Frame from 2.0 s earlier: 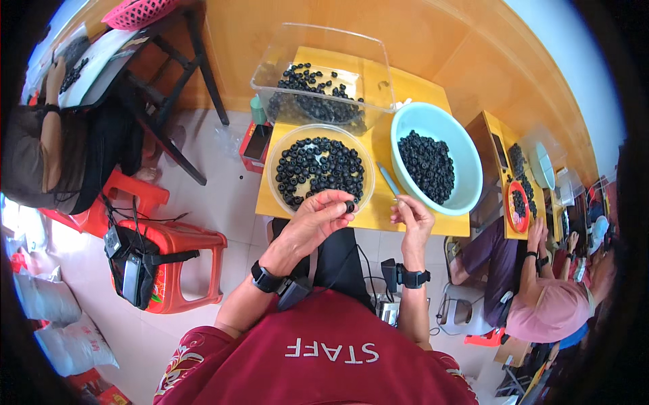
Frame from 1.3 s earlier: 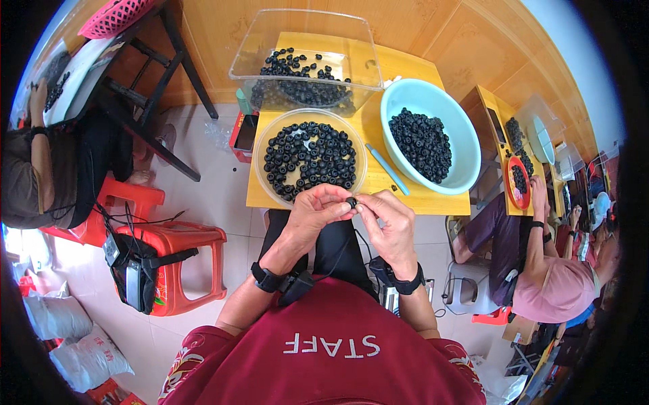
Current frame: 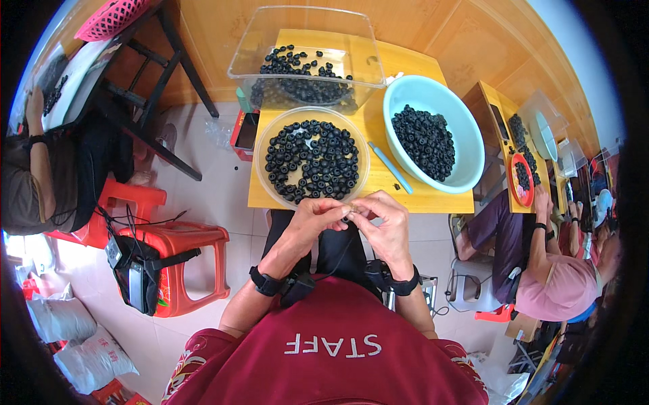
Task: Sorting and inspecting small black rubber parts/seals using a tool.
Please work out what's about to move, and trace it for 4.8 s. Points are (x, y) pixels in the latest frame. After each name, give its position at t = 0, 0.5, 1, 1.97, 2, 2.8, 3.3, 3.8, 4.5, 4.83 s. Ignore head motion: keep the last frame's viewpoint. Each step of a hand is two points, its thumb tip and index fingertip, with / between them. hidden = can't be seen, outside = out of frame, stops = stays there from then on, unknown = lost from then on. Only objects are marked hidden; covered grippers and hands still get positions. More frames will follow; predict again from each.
black rubber cap: (346, 217) (339, 214) (340, 212) (344, 209) (344, 209) (345, 216) (317, 214) (318, 217) (338, 209) (340, 209)
tiny black insert: (396, 186) (396, 186) (396, 186) (396, 186) (396, 186) (396, 186) (396, 186) (385, 194) (361, 208) (348, 206)
left hand: (345, 209)/(350, 211) (338, 205)/(344, 206) (336, 205)/(342, 204) (342, 211)/(341, 202) (342, 212)/(341, 202) (338, 216)/(338, 207) (310, 217)/(310, 206) (311, 218)/(310, 208) (333, 213)/(333, 201) (336, 214)/(336, 202)
right hand: (352, 214)/(355, 202) (350, 213)/(352, 203) (353, 209)/(352, 204) (358, 212)/(353, 200) (358, 212)/(353, 201) (353, 223)/(352, 212) (403, 200)/(404, 196) (394, 192)/(399, 189) (366, 211)/(362, 200) (355, 210)/(349, 198)

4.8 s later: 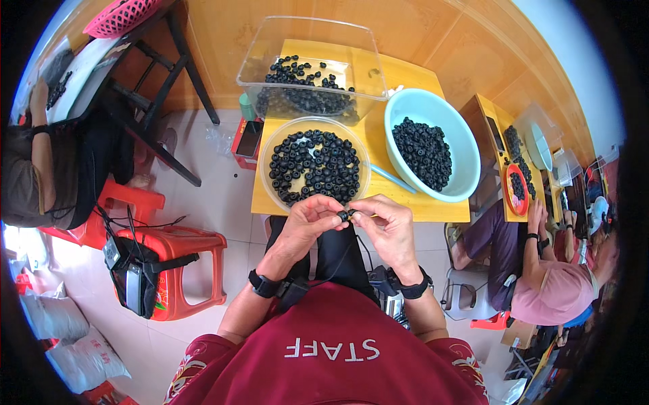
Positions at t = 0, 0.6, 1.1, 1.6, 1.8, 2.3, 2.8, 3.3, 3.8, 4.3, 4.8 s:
light blue craft knife: (392, 179) (392, 179) (392, 179) (392, 179) (392, 179) (392, 179) (392, 179) (392, 179) (385, 175) (401, 197) (358, 195)
black rubber cap: (343, 216) (345, 215) (344, 211) (340, 205) (340, 204) (342, 209) (340, 214) (342, 212) (298, 205) (325, 195) (329, 191)
left hand: (339, 221)/(339, 209) (342, 219)/(341, 209) (340, 217)/(339, 207) (336, 208)/(333, 202) (335, 208)/(331, 203) (335, 210)/(341, 209) (335, 213)/(338, 215) (333, 210)/(343, 204) (292, 203)/(296, 195) (315, 194)/(324, 184) (320, 191)/(328, 183)
right hand: (358, 216)/(352, 205) (357, 214)/(351, 208) (353, 211)/(350, 208) (345, 213)/(347, 207) (337, 215)/(344, 200) (342, 216)/(348, 205) (339, 219)/(345, 212) (340, 220)/(345, 201) (389, 193)/(389, 173) (401, 209)/(401, 200) (369, 211)/(368, 192)

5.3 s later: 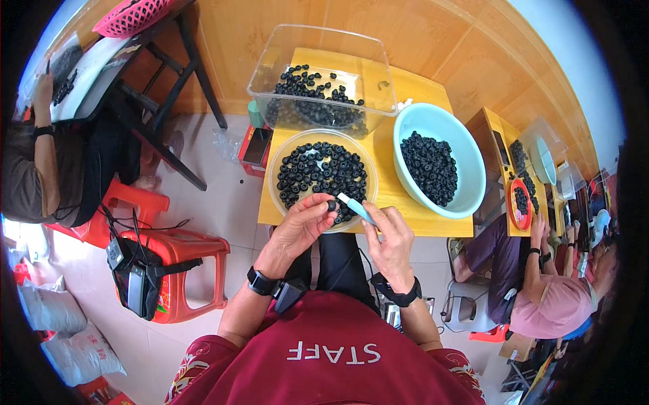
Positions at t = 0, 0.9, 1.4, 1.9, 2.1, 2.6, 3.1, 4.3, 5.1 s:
light blue craft knife: (358, 210) (354, 224) (353, 225) (375, 216) (365, 218) (356, 231) (459, 175) (271, 257) (266, 262)
round clear bowl of black parts: (322, 179) (322, 179) (322, 179) (322, 179) (322, 179) (322, 179) (320, 179) (346, 181) (346, 181)
black rubber cap: (333, 205) (337, 213) (335, 217) (340, 220) (347, 224) (338, 239) hidden hidden hidden
left hand: (323, 204)/(330, 196) (328, 212)/(330, 203) (326, 215)/(328, 208) (333, 219)/(335, 211) (340, 224)/(340, 212) (334, 238)/(335, 224) (266, 192)/(262, 181) (293, 140)/(294, 138) (303, 154)/(301, 153)
right hand: (368, 222)/(368, 205) (358, 232)/(358, 217) (358, 233)/(356, 218) (363, 226)/(364, 206) (346, 231)/(347, 217) (340, 244)/(340, 234) (436, 179)/(448, 163) (274, 269)/(278, 240) (273, 264)/(281, 245)

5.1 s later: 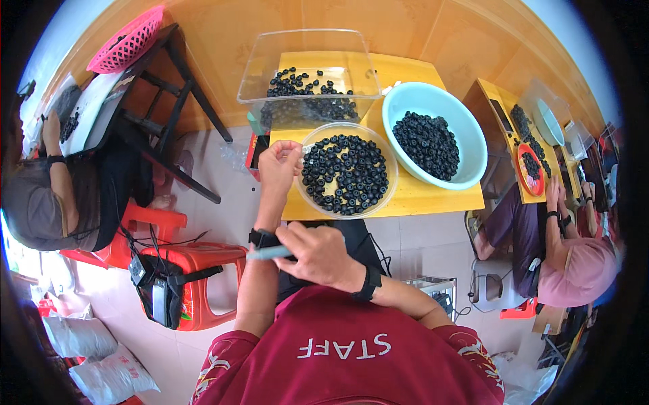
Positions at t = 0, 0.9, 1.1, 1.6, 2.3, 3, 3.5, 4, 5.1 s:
light blue craft knife: (272, 253) (393, 217) (392, 212) (371, 201) (361, 198) (377, 194) (360, 204) (367, 207) (401, 200)
black rubber cap: hidden hidden (342, 184) (346, 185) (346, 190) (348, 198) (347, 224) (355, 227) hidden
left hand: (298, 149)/(297, 149) (341, 189)/(341, 180) (343, 185)/(340, 177) (337, 184)/(343, 176) (337, 188)/(341, 181) (341, 196)/(340, 188) (343, 220)/(343, 206) (348, 223)/(349, 213) (343, 198)/(348, 193)
right hand: (281, 256)/(285, 236) (387, 216)/(387, 211) (385, 213)/(386, 207) (374, 206)/(372, 195) (366, 207)/(367, 192) (366, 203)/(368, 185) (352, 221)/(349, 218) (359, 221)/(354, 221) (394, 202)/(394, 198)

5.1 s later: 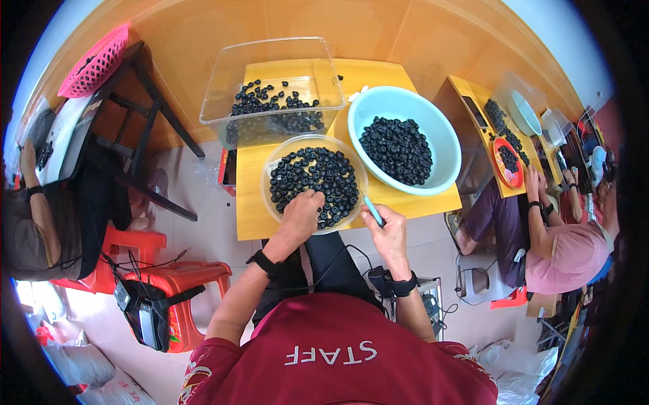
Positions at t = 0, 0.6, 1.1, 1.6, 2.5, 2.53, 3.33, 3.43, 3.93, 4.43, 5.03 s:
light blue craft knife: (373, 211) (343, 217) (329, 224) (329, 222) (332, 223) (332, 224) (398, 174) (422, 157) (375, 214) (353, 212) (328, 224)
black rubber cap: hidden (315, 212) (314, 217) (313, 219) (321, 244) (321, 242) hidden hidden hidden hidden hidden
black rubber cap: hidden hidden hidden hidden hidden hidden hidden hidden hidden (311, 202) (312, 216)
left hand: (314, 211)/(319, 206) (307, 213)/(311, 202) (306, 216)/(310, 206) (304, 219)/(308, 213) (315, 240)/(314, 227) (315, 240)/(314, 227) (306, 210)/(305, 203) (309, 202)/(308, 194) (315, 203)/(318, 196) (305, 203)/(308, 194) (304, 216)/(309, 207)
right hand: (366, 213)/(365, 209) (348, 224)/(344, 211) (336, 232)/(333, 218) (340, 225)/(336, 211) (324, 242)/(321, 237) (323, 243)/(320, 237) (382, 186)/(385, 172) (404, 165)/(412, 147) (367, 218)/(367, 211) (358, 221)/(354, 213) (333, 232)/(332, 220)

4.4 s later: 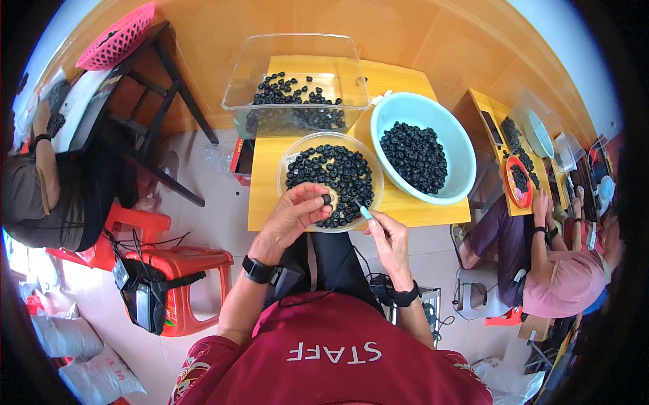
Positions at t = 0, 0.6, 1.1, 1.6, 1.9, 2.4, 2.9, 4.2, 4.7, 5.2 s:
light blue craft knife: (366, 214) (341, 223) (363, 200) (345, 226) (344, 228) (398, 198) (402, 207) (343, 221) (343, 221) (356, 220)
black rubber cap: (326, 199) (325, 214) (327, 229) (333, 233) (333, 249) hidden hidden hidden hidden hidden
left hand: (320, 199)/(324, 191) (318, 213)/(323, 204) (318, 226)/(322, 219) (327, 232)/(326, 218) (328, 246)/(328, 230) (315, 218)/(315, 210) (328, 208)/(328, 203) (322, 213)/(326, 203) (319, 214)/(320, 210) (323, 222)/(322, 213)
right hand: (370, 223)/(367, 215) (346, 231)/(345, 219) (367, 213)/(367, 203) (335, 238)/(334, 223) (335, 244)/(333, 239) (385, 204)/(389, 192) (392, 207)/(397, 195) (349, 230)/(347, 219) (350, 225)/(349, 212) (348, 227)/(348, 211)

